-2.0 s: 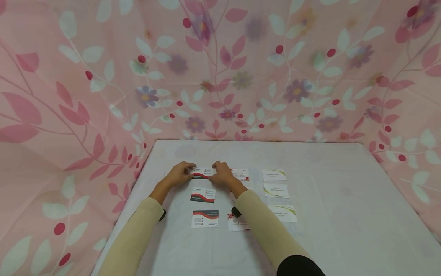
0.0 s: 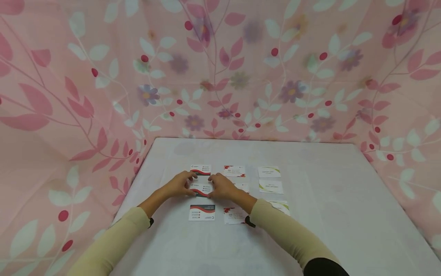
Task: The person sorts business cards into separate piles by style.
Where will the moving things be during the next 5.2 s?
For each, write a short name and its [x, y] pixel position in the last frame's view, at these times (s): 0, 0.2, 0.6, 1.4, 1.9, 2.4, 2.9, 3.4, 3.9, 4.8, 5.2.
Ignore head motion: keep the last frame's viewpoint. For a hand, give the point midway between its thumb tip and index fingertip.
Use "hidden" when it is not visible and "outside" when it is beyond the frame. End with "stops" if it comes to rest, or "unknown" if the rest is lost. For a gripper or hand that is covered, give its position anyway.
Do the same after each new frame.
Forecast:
business card with red and black wave: [201, 190] [201, 190] [201, 190] [200, 189] [200, 188] [201, 185] [199, 181] [199, 177] [199, 174] [199, 167] [200, 169]
left hand: [195, 187] [197, 188] [197, 189] [196, 190] [196, 189] [194, 187] [193, 184] [193, 181] [193, 177] [194, 168] [193, 169]
right hand: [205, 190] [205, 191] [204, 192] [204, 190] [205, 186] [206, 181] [203, 178] [201, 179] [202, 177] [202, 169] [202, 170]

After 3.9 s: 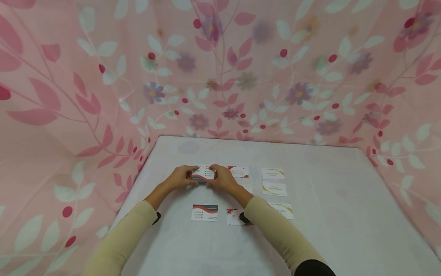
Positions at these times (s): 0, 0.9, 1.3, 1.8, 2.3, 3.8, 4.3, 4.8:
left hand: [197, 177] [198, 167] stops

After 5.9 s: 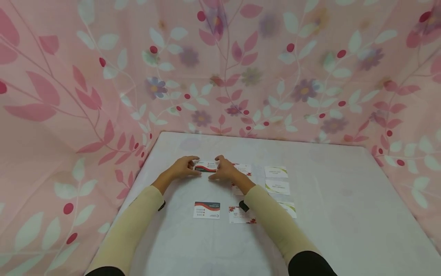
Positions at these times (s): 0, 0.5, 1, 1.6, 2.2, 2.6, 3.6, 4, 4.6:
business card with red and black wave: [206, 210] [206, 210] [206, 210] [206, 210] [207, 210] [207, 210] [207, 210] [206, 208] [208, 199]
left hand: [198, 166] [199, 175] [201, 185] [201, 201] [202, 209] [201, 210] [200, 210] [201, 210] [202, 200]
right hand: [210, 169] [212, 177] [215, 186] [212, 200] [210, 210] [210, 212] [210, 209] [211, 206] [213, 195]

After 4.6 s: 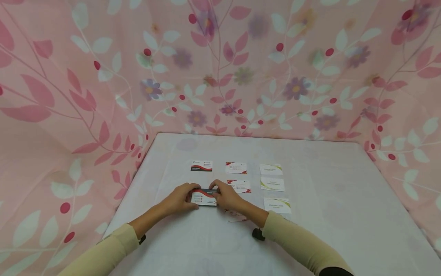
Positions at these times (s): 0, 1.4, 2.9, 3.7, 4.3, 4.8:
business card with red and black wave: [204, 197] [202, 175] [201, 164] stops
left hand: [198, 198] [197, 177] [196, 165] stops
right hand: [209, 193] [205, 177] [204, 166] stops

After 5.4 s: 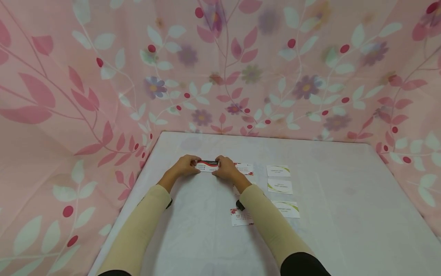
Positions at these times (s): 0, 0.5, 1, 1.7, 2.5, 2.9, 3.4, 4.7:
left hand: [199, 166] [199, 166] [200, 166] [201, 163] [220, 174] [233, 171] [236, 170] [236, 169]
right hand: [212, 167] [212, 167] [212, 167] [212, 169] [237, 174] [246, 176] [249, 173] [247, 169]

